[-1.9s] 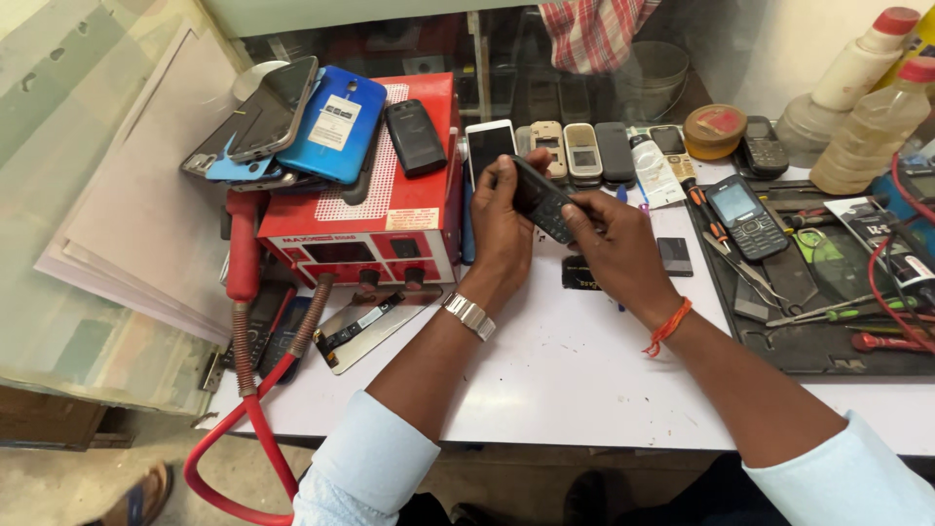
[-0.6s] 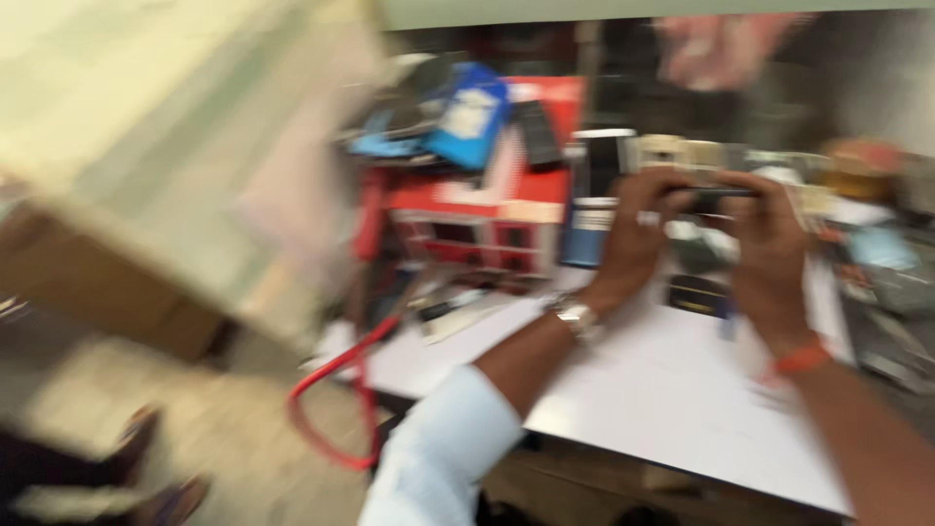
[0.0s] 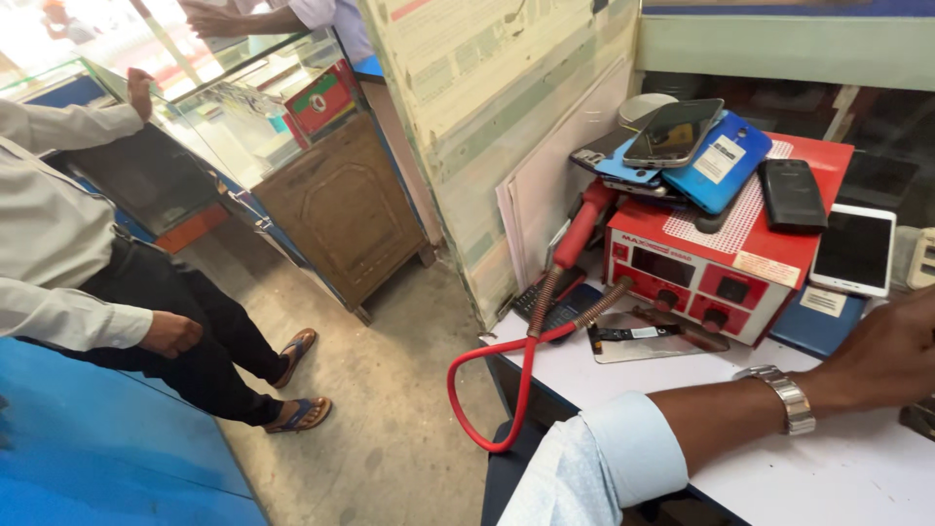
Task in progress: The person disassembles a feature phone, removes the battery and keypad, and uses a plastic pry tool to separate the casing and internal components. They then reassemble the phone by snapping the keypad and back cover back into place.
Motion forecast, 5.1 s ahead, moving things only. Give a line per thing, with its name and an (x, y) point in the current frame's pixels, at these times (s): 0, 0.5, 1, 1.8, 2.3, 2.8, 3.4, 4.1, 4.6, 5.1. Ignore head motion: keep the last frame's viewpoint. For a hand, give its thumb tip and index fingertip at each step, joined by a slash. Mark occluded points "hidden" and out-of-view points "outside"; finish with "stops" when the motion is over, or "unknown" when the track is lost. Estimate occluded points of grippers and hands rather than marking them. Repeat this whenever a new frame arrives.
black feature phone with open back: outside outside outside outside outside outside outside outside outside (934, 323)
left hand: outside outside (932, 298)/outside outside (902, 275)/(932, 275) outside outside (918, 290)/outside outside/(934, 269) (930, 301)/(920, 266)

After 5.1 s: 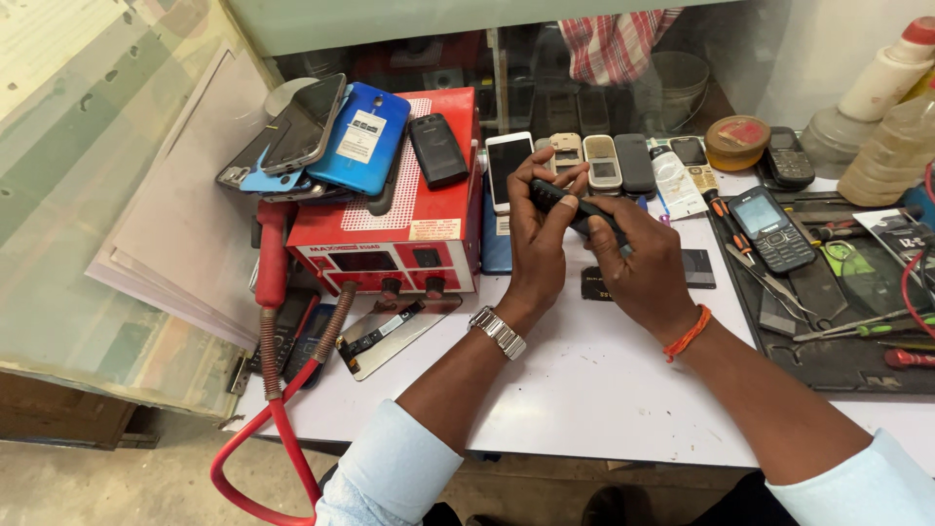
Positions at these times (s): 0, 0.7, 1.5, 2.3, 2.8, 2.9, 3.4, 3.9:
black feature phone with open back: (577, 210) (567, 211) (622, 213) (606, 228) (594, 223) (600, 222) (592, 208) (577, 207)
left hand: (569, 194)/(555, 169) (562, 192)/(535, 179) (608, 212)/(602, 205) (600, 213)/(595, 211) (582, 205)/(578, 205) (593, 208)/(588, 194) (607, 222)/(579, 173) (570, 191)/(597, 210)
right hand: (590, 220)/(590, 202) (584, 223)/(580, 204) (617, 195)/(624, 188) (613, 202)/(595, 209) (601, 209)/(583, 191) (607, 202)/(591, 187) (615, 198)/(605, 182) (608, 211)/(610, 180)

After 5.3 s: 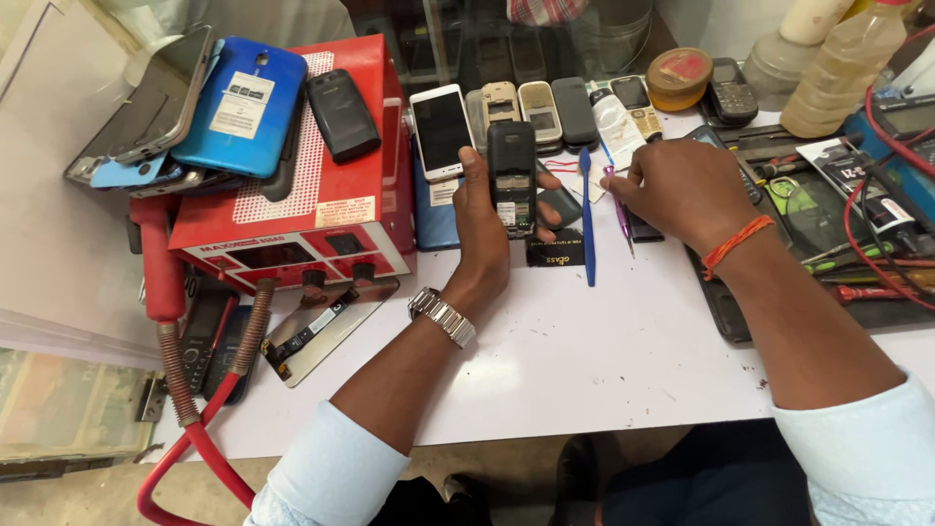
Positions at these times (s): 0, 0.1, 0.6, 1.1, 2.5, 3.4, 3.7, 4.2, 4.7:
black feature phone with open back: (511, 178) (508, 177) (482, 169) (516, 176) (481, 164) (481, 166) (481, 165) (481, 166) (489, 161)
left hand: (465, 150)/(539, 171) (462, 149)/(534, 170) (448, 149)/(506, 161) (479, 142)/(534, 164) (449, 160)/(505, 158) (449, 161)/(507, 159) (445, 159)/(506, 156) (447, 161)/(505, 159) (453, 158)/(512, 163)
right hand: (608, 189)/(644, 198) (611, 178)/(645, 183) (620, 158)/(649, 160) (627, 151)/(654, 153) (609, 169)/(628, 158) (745, 89)/(734, 83) (690, 90)/(686, 100) (858, 10)/(877, 4) outside

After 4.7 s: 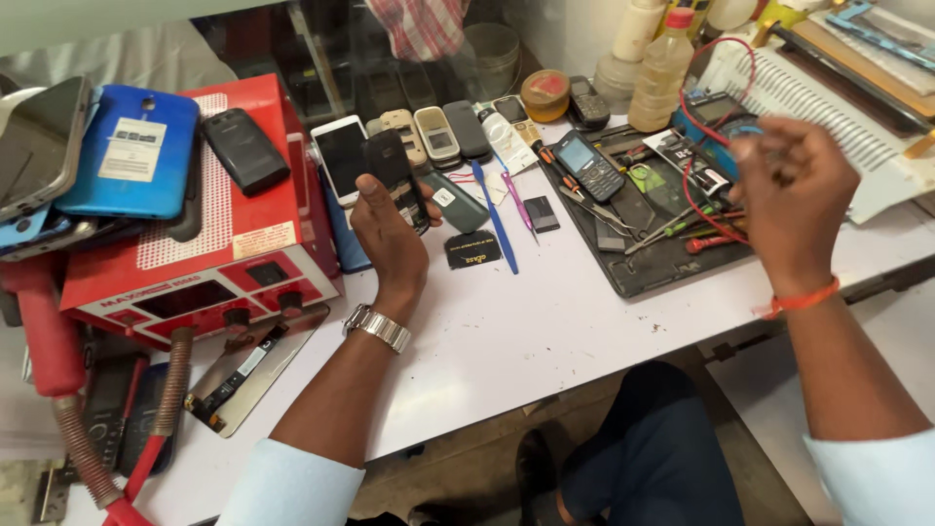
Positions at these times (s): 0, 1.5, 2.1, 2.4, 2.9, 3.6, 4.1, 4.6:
black feature phone with open back: (397, 181) (420, 188) (408, 182) (402, 194) (419, 192) (426, 186) (426, 186) (413, 182)
left hand: (363, 181)/(419, 181) (374, 175)/(432, 187) (367, 182)/(425, 198) (355, 187)/(412, 202) (370, 184)/(434, 193) (381, 179)/(443, 188) (379, 179)/(441, 187) (359, 173)/(439, 175)
right hand: (747, 145)/(760, 133) (621, 235)/(627, 227) (446, 229)/(444, 203) (435, 273)/(424, 259) (481, 219)/(484, 205) (490, 200)/(501, 192) (498, 199)/(514, 194) (472, 194)/(478, 182)

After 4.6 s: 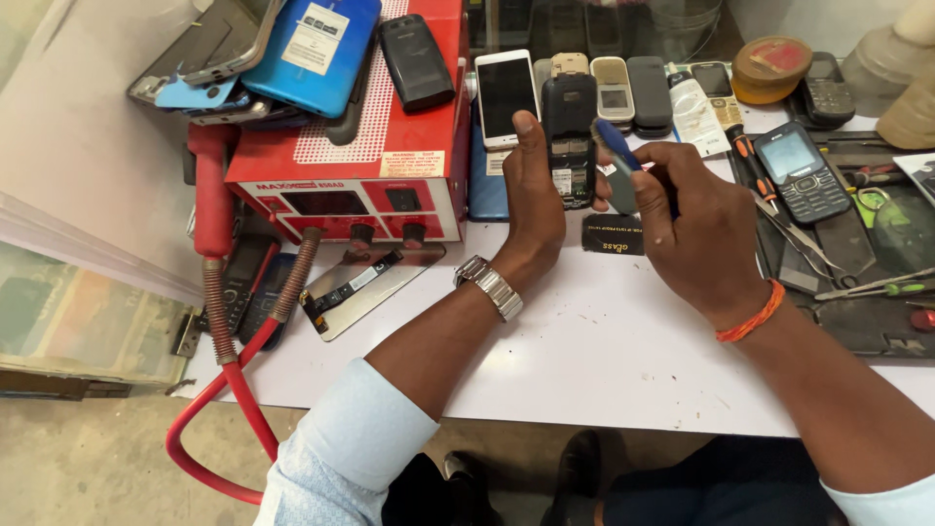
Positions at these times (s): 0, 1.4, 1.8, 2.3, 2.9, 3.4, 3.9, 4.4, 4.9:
black feature phone with open back: (571, 140) (599, 143) (607, 146) (604, 148) (597, 147) (593, 146) (589, 147) (598, 148) (610, 148)
blue double-ended cleaning brush: (669, 205) (689, 208) (703, 194) (698, 209) (689, 208) (708, 180) (758, 166) (740, 155) (723, 157)
left hand: (518, 116)/(601, 139) (556, 100)/(636, 148) (569, 99)/(638, 159) (566, 102)/(638, 144) (558, 100)/(627, 116) (557, 109)/(619, 115) (559, 103)/(622, 121) (562, 109)/(635, 124) (573, 108)/(650, 157)
right hand: (637, 170)/(649, 158) (606, 197)/(633, 194) (613, 191)/(647, 184) (613, 194)/(652, 193) (609, 196)/(652, 198) (662, 166)/(671, 160) (703, 149)/(680, 123) (659, 163)/(651, 167) (646, 166)/(640, 170)

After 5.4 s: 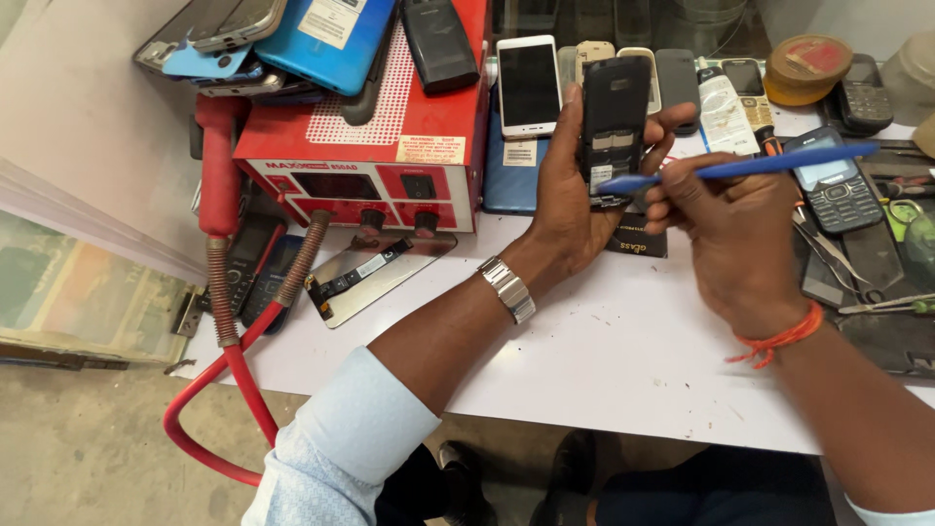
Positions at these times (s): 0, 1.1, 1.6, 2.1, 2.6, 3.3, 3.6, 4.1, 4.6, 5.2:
black feature phone with open back: (614, 131) (609, 136) (628, 147) (629, 149) (625, 150) (584, 123) (547, 113) (553, 111) (559, 111) (549, 119)
blue double-ended cleaning brush: (748, 167) (751, 167) (761, 158) (761, 164) (756, 170) (748, 121) (726, 169) (706, 183) stops
left hand: (563, 95)/(648, 139) (562, 102)/(638, 144) (594, 102)/(669, 149) (594, 101)/(667, 153) (593, 97)/(663, 151) (544, 86)/(614, 107) (506, 85)/(593, 107) (506, 90)/(587, 111) (508, 86)/(591, 107) (496, 96)/(581, 115)
right hand: (662, 173)/(655, 178) (667, 170)/(659, 175) (679, 155)/(669, 155) (677, 159)/(668, 160) (681, 156)/(674, 159) (709, 138)/(696, 194) (693, 172)/(737, 190) (664, 171)/(670, 165) (597, 186)/(602, 172) (590, 188)/(592, 173)

